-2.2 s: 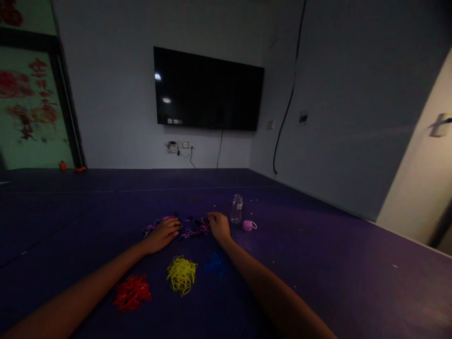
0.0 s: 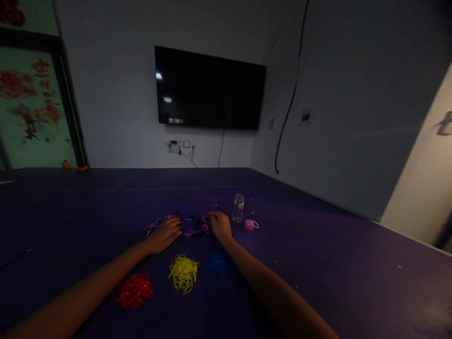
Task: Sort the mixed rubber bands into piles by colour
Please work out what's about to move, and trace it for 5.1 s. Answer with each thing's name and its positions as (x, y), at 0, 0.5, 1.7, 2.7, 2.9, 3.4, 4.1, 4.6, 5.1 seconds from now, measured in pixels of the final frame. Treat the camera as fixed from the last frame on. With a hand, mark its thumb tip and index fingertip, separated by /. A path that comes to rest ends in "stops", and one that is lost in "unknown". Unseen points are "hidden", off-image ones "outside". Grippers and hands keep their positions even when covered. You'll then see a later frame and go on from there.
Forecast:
left hand: (181, 233)/(187, 230) (181, 229)/(187, 228) (184, 225)/(190, 222) (182, 224)/(187, 219) (184, 223)/(189, 221) (181, 220)/(183, 224) (161, 221)/(165, 221) (162, 225)/(167, 227) (163, 219)/(165, 219)
right hand: (211, 215)/(206, 216) (211, 215)/(206, 215) (209, 216)/(205, 220) (202, 228)/(197, 225) stops

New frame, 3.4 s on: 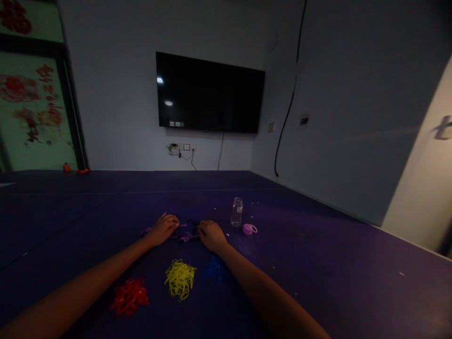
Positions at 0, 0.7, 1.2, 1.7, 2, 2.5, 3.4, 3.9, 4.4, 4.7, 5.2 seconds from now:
left hand: (179, 224)/(181, 228) (159, 225)/(162, 224) (160, 229)/(164, 230) (161, 223)/(163, 222) (163, 228)/(163, 227) (165, 231)/(165, 231) stops

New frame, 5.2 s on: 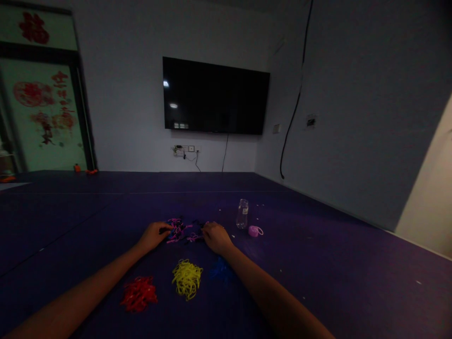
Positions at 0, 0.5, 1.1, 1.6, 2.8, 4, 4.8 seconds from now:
left hand: (171, 232)/(175, 231) (170, 231)/(175, 231) (172, 234)/(176, 231) (171, 235)/(176, 231) (167, 225)/(170, 222) (167, 227)/(172, 227) (168, 232)/(175, 230)

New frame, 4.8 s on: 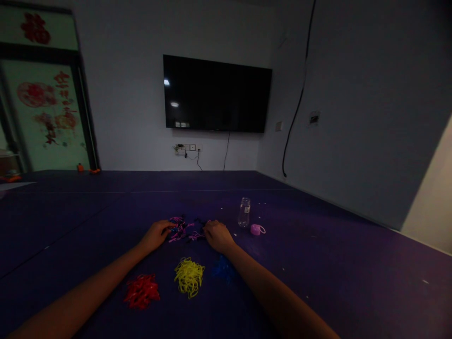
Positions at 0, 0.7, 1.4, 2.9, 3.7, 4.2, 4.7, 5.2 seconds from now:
left hand: (169, 230)/(177, 228) (169, 230)/(178, 229) (167, 224)/(172, 222) (161, 229)/(161, 232) (162, 234)/(168, 237) (156, 233)/(166, 232) (156, 231)/(163, 230) (155, 230)/(162, 229)

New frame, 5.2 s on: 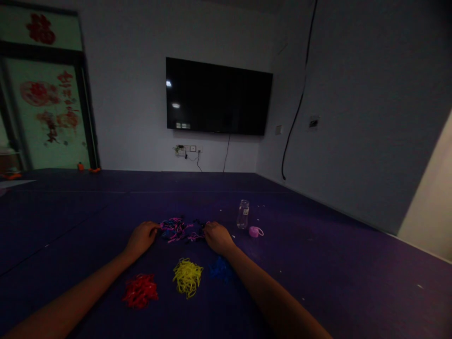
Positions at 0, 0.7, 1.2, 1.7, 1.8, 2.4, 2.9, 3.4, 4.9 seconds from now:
left hand: (154, 230)/(161, 230) (158, 229)/(164, 229) (160, 232)/(165, 230) (159, 235)/(173, 228) (159, 235)/(173, 228) (159, 234)/(172, 228) (162, 233)/(168, 236) (163, 234)/(169, 238) (165, 234)/(166, 239)

